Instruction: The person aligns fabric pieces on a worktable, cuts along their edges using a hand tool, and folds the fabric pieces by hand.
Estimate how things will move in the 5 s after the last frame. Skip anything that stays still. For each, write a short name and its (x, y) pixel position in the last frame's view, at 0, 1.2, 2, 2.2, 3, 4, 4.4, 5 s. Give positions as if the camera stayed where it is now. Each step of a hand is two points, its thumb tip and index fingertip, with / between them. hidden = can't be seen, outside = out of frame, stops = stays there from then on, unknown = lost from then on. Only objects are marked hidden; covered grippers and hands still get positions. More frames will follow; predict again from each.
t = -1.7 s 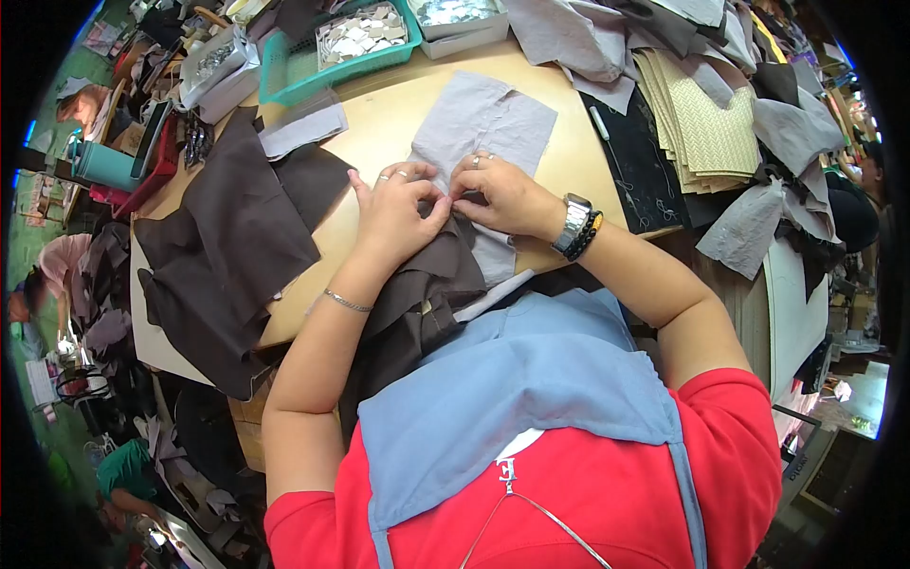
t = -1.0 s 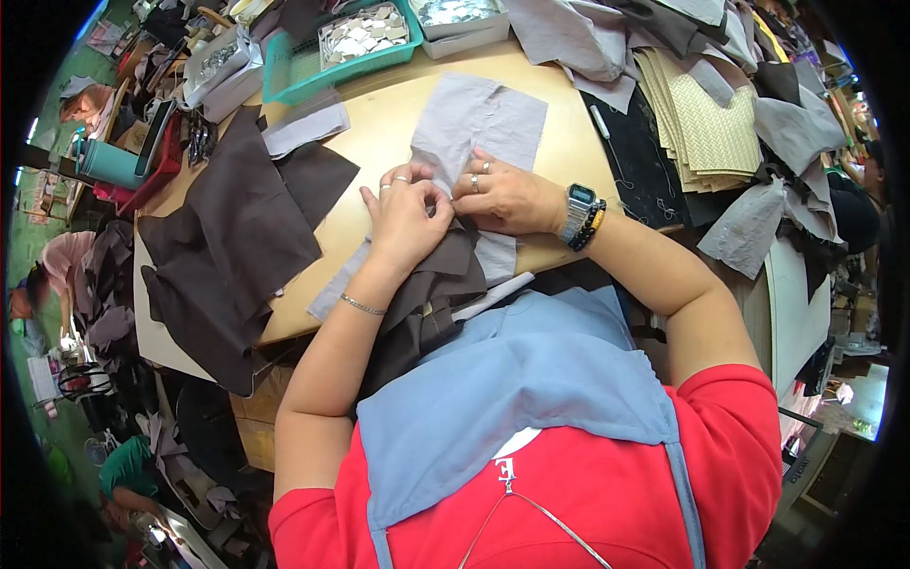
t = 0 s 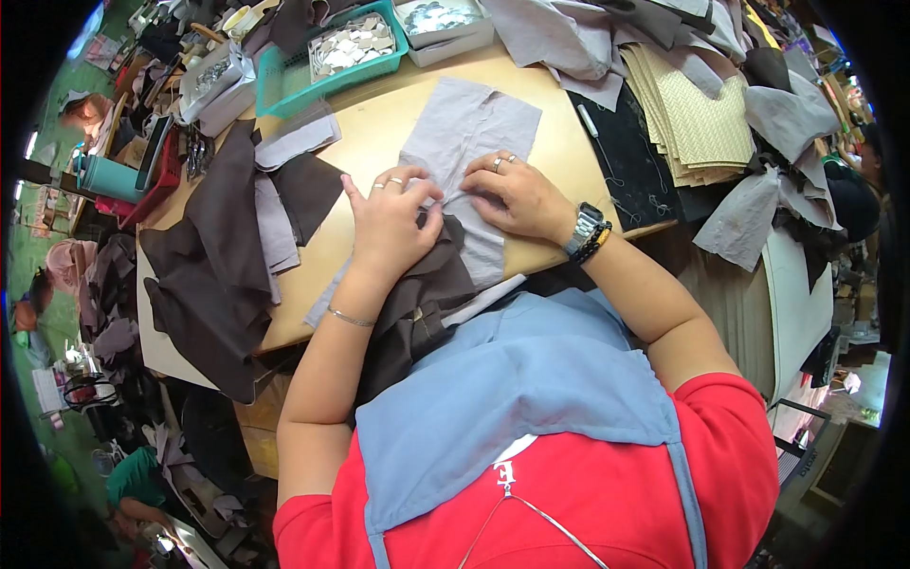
pointed hand tool with pale green handle: (589, 124) (597, 128) (471, 159) (472, 160) hidden (601, 121) stops
left hand: (433, 207)/(431, 204) (452, 223)/(443, 191) (452, 221)/(440, 187) (453, 221)/(440, 187) (444, 205)/(436, 202) (438, 178)/(428, 179) (446, 194)/(435, 188) (445, 204)/(436, 193)
right hand: (478, 202)/(469, 187) (609, 145)/(613, 139) (455, 177)/(458, 168) (455, 178)/(459, 171) (578, 120)/(581, 94) (469, 231)/(464, 197) (473, 191)/(471, 175) (459, 187)/(456, 178)

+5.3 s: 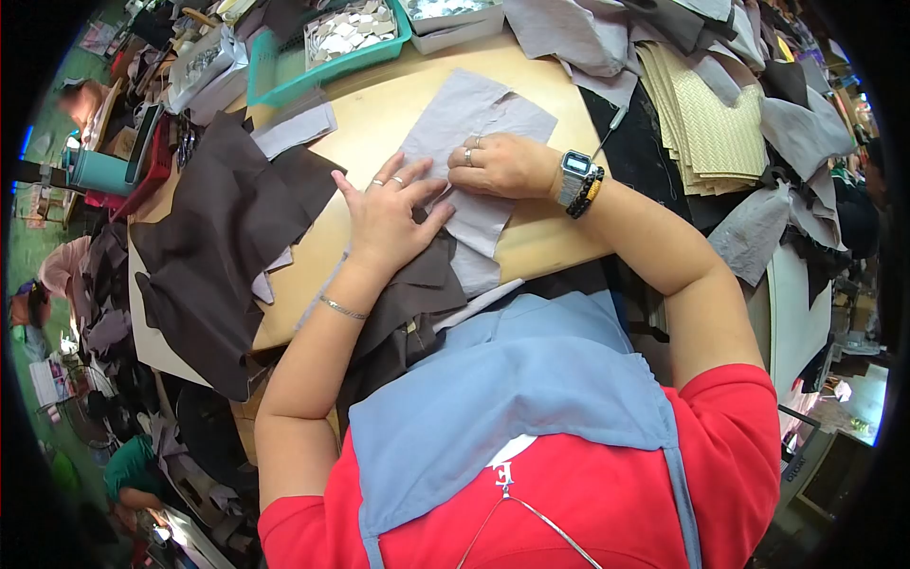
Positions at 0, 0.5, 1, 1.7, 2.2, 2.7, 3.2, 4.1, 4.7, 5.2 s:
light gray and dark brown sewn fabric piece: (456, 209) (456, 209) (456, 210) (462, 204) (454, 205) (452, 205) (445, 207) (440, 196) stops
left hand: (447, 209)/(439, 193) (443, 219)/(440, 199) (446, 205)/(443, 188) (452, 192)/(445, 182) (439, 203)/(441, 194) (434, 214)/(434, 206) (430, 233)/(428, 215) (435, 244)/(432, 216) stops
right hand: (466, 185)/(458, 178) (470, 188)/(462, 177) (471, 181)/(468, 171) (474, 171)/(470, 159) (477, 172)/(466, 166) (482, 176)/(466, 169) (476, 203)/(459, 180) (476, 168)/(497, 116) (481, 148)/(502, 97) (474, 206)/(468, 151)

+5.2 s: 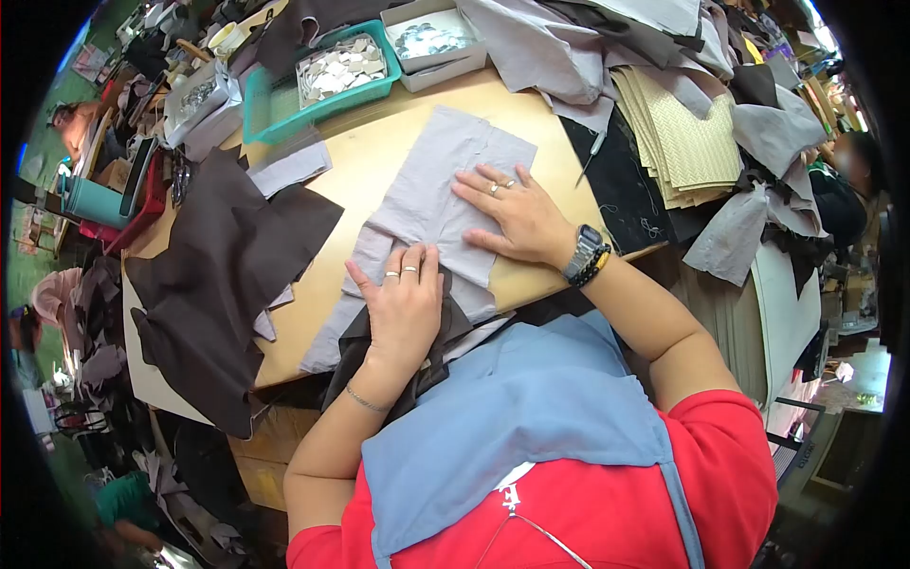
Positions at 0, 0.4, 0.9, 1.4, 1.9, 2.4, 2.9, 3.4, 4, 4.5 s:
light gray and dark brown sewn fabric piece: (434, 235) (434, 219) (438, 210) (424, 211) (419, 241) (425, 259) (382, 426) (350, 292) (573, 182) (552, 191)
left hand: (436, 278)/(431, 250) (470, 265)/(450, 237) (489, 233)/(473, 223) (372, 184)/(407, 163) (401, 206)/(392, 183) (421, 220)/(388, 186) (289, 296)/(277, 270) outside outside unknown
right hand: (468, 238)/(460, 186) (485, 152)/(492, 117) (556, 135)/(531, 125) (456, 188)/(439, 163) (447, 195)/(433, 186) (414, 297)/(402, 235) (407, 421)/(427, 416) (428, 92)/(388, 101) (672, 126)/(678, 100) (627, 161)/(644, 135)

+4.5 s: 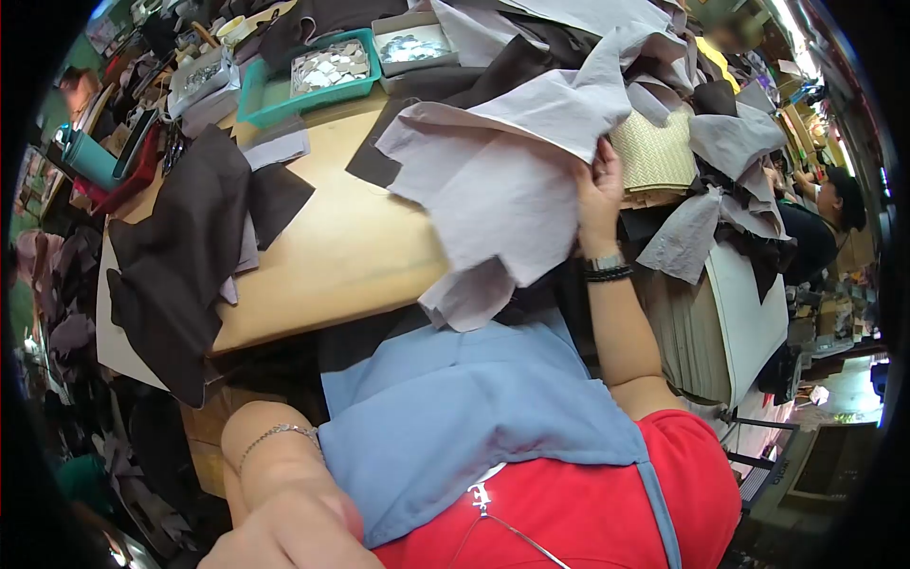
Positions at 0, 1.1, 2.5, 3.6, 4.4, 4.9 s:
light gray and dark brown sewn fabric piece: (505, 185) (433, 168) (371, 178) (369, 189) (783, 95) hidden
right hand: (575, 157)/(594, 136) (512, 195)/(512, 180) (466, 217)/(471, 185) (434, 191)/(440, 160) (824, 109)/(830, 101) (749, 195)/(775, 172)

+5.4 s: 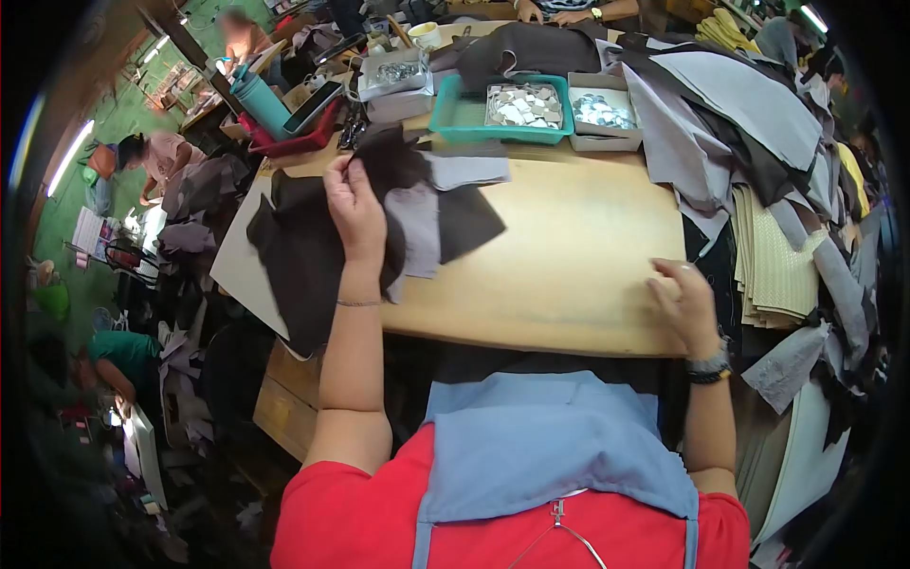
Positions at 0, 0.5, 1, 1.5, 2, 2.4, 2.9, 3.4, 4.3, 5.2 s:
dark brown sewn fabric piece with gray lining: (363, 228) (503, 252) (472, 280) (417, 236) (437, 232) (495, 241) (505, 246) (548, 260) (567, 269) (389, 283)
left hand: (356, 161)/(357, 161) (449, 193)/(461, 188) (385, 189)/(388, 167) (384, 173)/(388, 163) (457, 326)/(449, 304) (528, 261)/(531, 260) (526, 285)/(529, 285) (597, 304)/(611, 285) (476, 170)/(482, 141) (245, 159)/(263, 138)
right hand: (654, 282)/(659, 263) (591, 282)/(597, 251) (633, 260)/(635, 249) (612, 269)/(616, 249) (607, 286)/(608, 275) (571, 312)/(569, 276) (599, 299)/(592, 285) (629, 284)/(626, 261) (618, 247)/(605, 199) (444, 243)/(421, 245)

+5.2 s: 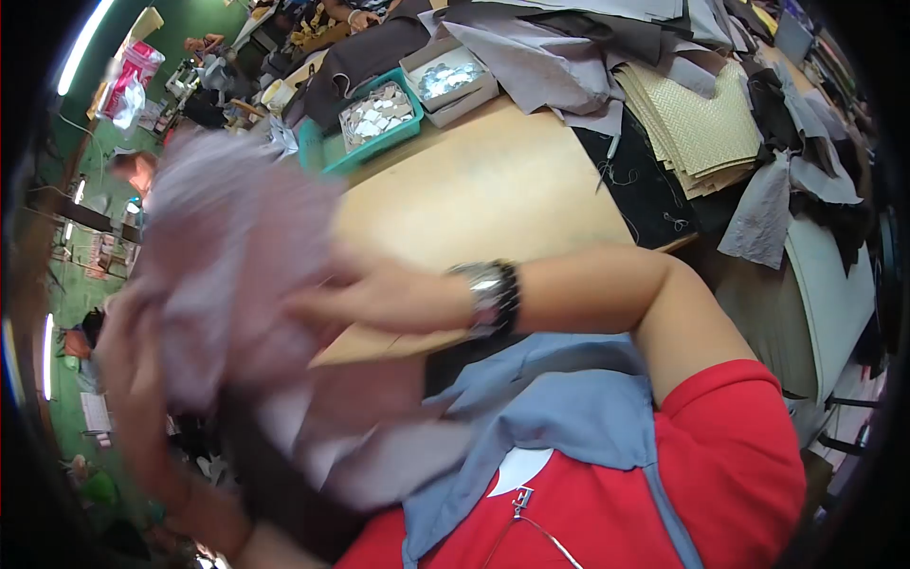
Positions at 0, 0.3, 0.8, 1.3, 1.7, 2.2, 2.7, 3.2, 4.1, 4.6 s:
dark brown sewn fabric piece with gray lining: (277, 356) (441, 271) (400, 273) (435, 289) (369, 246) (308, 206) (277, 235) (410, 282) (430, 274) (437, 291)
left hand: (148, 316)/(154, 292) (401, 163)/(412, 155) (337, 186)/(350, 174) (389, 310)/(382, 288) (314, 224)/(305, 219) (287, 190)/(294, 153) (226, 284)/(228, 236) (388, 238)/(378, 193) (475, 253)/(456, 193) (483, 269)/(454, 211)
right hand: (290, 308)/(292, 311) (480, 201)/(468, 189) (406, 269)/(389, 216) (498, 231)/(462, 197) (445, 95)/(403, 61) outside outside (535, 157)/(527, 117) (472, 279)/(481, 264) (499, 149)/(512, 145)

